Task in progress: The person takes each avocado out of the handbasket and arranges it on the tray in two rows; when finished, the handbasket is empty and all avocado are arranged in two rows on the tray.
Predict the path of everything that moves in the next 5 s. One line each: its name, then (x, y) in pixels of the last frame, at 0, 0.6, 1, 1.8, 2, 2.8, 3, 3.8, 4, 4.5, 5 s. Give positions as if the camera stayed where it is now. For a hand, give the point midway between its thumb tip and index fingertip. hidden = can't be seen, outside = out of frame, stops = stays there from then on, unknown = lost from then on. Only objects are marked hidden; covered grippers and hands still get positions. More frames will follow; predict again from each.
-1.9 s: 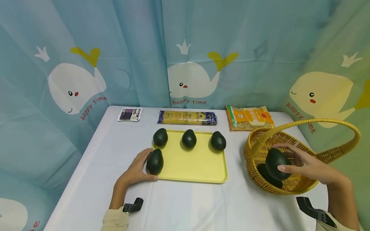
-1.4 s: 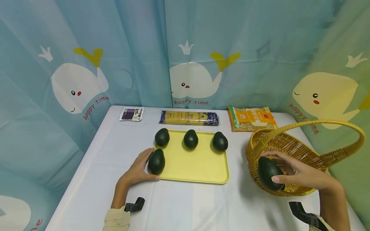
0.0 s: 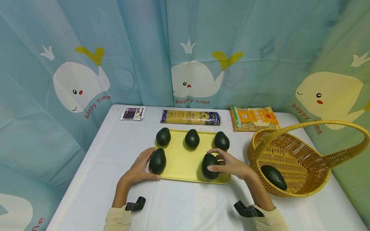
dark green avocado: (210, 166) (194, 166) stops
right hand: (216, 160) (199, 159) (198, 159) (200, 159) (201, 160) (200, 161) (201, 161) (204, 161) (205, 160) (215, 157) (241, 158)

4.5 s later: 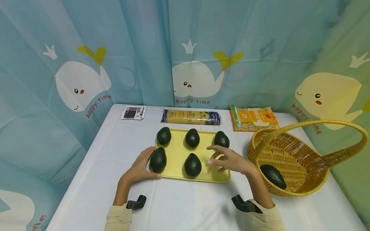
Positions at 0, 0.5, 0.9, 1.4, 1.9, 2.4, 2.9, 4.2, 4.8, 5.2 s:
dark green avocado: (273, 176) (273, 176) (273, 176) (273, 176) (273, 176) (274, 176) (274, 177) (276, 174) (277, 163) (278, 161)
right hand: (215, 156) (241, 157) (271, 163) (291, 153) (281, 161) (274, 167) (271, 170) (274, 167) (279, 161) (281, 156)

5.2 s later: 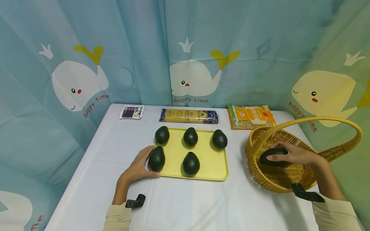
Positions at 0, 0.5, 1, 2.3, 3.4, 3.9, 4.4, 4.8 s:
dark green avocado: (275, 158) (281, 153) (288, 151) (277, 164) (231, 164) (224, 163) stops
right hand: (278, 154) (283, 145) (293, 137) (282, 155) (234, 158) (226, 158) stops

